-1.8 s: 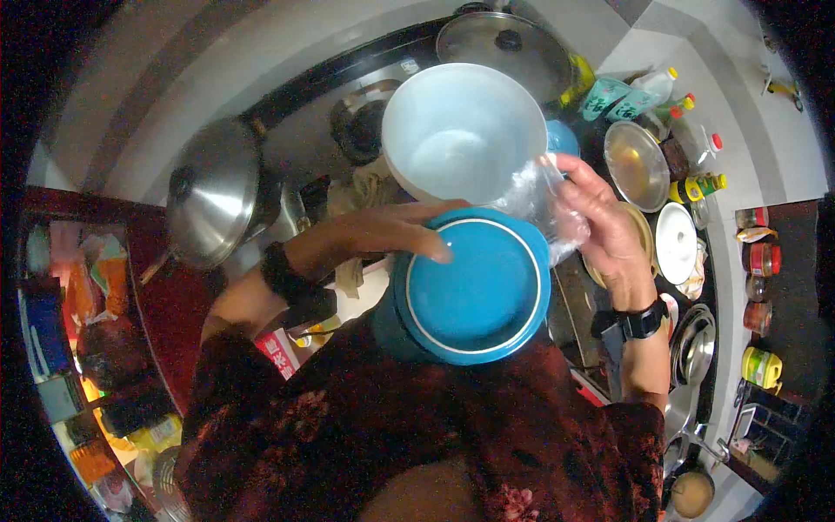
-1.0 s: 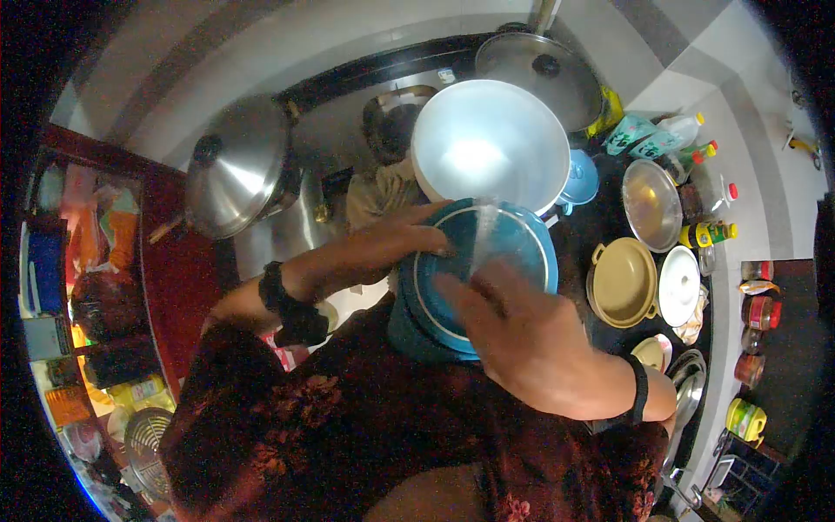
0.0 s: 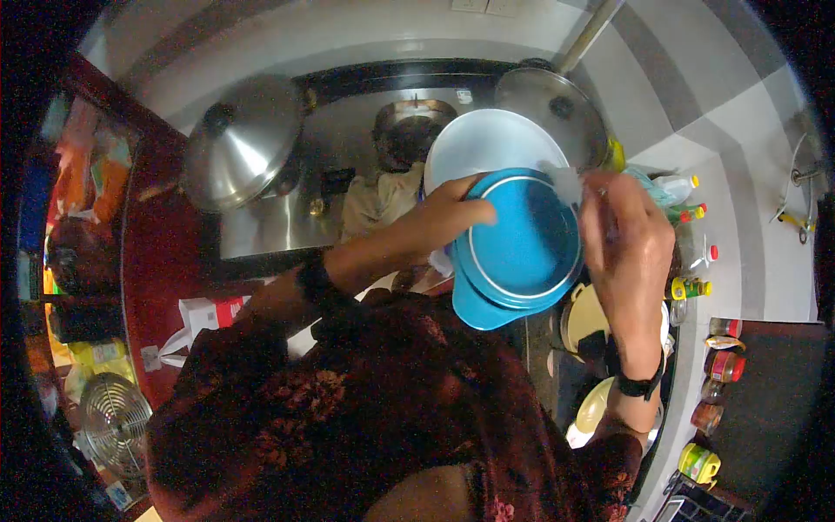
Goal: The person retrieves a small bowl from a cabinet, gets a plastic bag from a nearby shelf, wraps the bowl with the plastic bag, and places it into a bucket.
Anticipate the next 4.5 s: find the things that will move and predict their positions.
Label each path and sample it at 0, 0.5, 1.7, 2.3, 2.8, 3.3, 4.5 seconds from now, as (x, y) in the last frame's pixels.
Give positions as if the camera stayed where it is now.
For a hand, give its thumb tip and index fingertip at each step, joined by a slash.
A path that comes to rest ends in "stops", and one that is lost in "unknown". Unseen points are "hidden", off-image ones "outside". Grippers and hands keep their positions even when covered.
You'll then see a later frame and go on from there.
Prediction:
stack of blue bowls: (515, 245) (502, 194) (501, 283) (493, 294) (501, 303) (502, 312) (506, 306)
clear plastic bag: (568, 187) (544, 222) (483, 325) (500, 313) (514, 312) (509, 321) (509, 310)
left hand: (494, 214)/(509, 187) (470, 181)/(479, 162) (481, 268)/(500, 240) (476, 270)/(502, 246) (483, 277)/(517, 251) (484, 288)/(513, 256) (470, 276)/(508, 241)
right hand: (592, 202)/(597, 185) (514, 279)/(506, 247) (489, 380)/(470, 354) (567, 264)/(556, 248) (557, 222)/(555, 222) (539, 251)/(531, 252) (586, 298)/(578, 296)

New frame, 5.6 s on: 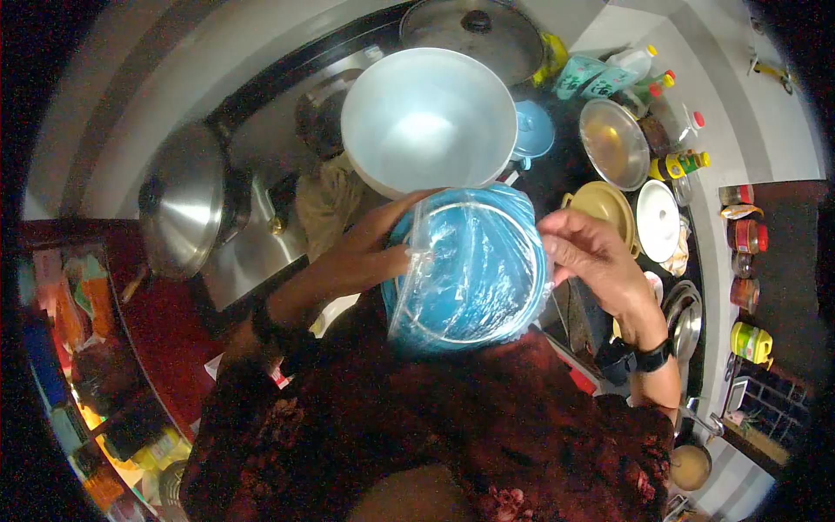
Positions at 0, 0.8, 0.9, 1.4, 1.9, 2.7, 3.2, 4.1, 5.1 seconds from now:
stack of blue bowls: (466, 269) (463, 262) (466, 262) (478, 264) (490, 259) (473, 214) (445, 170) (378, 195) (377, 169)
clear plastic bag: (470, 270) (467, 263) (469, 263) (468, 266) (472, 261) (454, 221) (418, 188) (389, 198) (386, 174)
left hand: (418, 252)/(442, 190) (421, 244)/(449, 185) (423, 243)/(454, 188) (433, 237)/(445, 173) (384, 247)/(399, 237) (369, 226)/(382, 210) (336, 216)/(344, 179) (330, 162)/(365, 156) (307, 155)/(342, 144)
right hand: (547, 239)/(541, 236) (553, 208)/(498, 204) (540, 226)/(491, 209) (516, 252)/(502, 212) (530, 249)/(513, 210) (520, 197)/(502, 184) (491, 151)/(469, 139) (447, 107)/(420, 122) (449, 209)/(441, 214)

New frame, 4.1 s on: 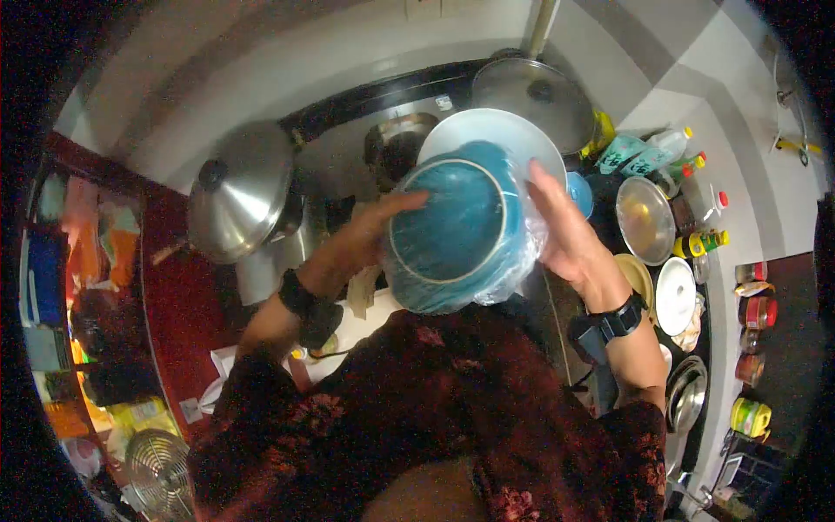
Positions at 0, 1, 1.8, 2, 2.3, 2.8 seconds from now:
stack of blue bowls: (454, 227) (456, 206) (496, 218) (500, 205) (498, 182) (481, 185)
clear plastic bag: (465, 231) (463, 212) (493, 220) (496, 207) (496, 184) (481, 187)
left hand: (424, 189)/(446, 193) (405, 178)/(429, 178) (473, 182)/(483, 181) (447, 159)/(471, 167) (421, 131)/(438, 142) (439, 197)/(418, 168)
right hand: (528, 167)/(500, 175) (507, 252)/(497, 256) (527, 205)/(520, 192) (524, 193)/(519, 182) (526, 169)/(520, 165) (494, 163)/(494, 172)

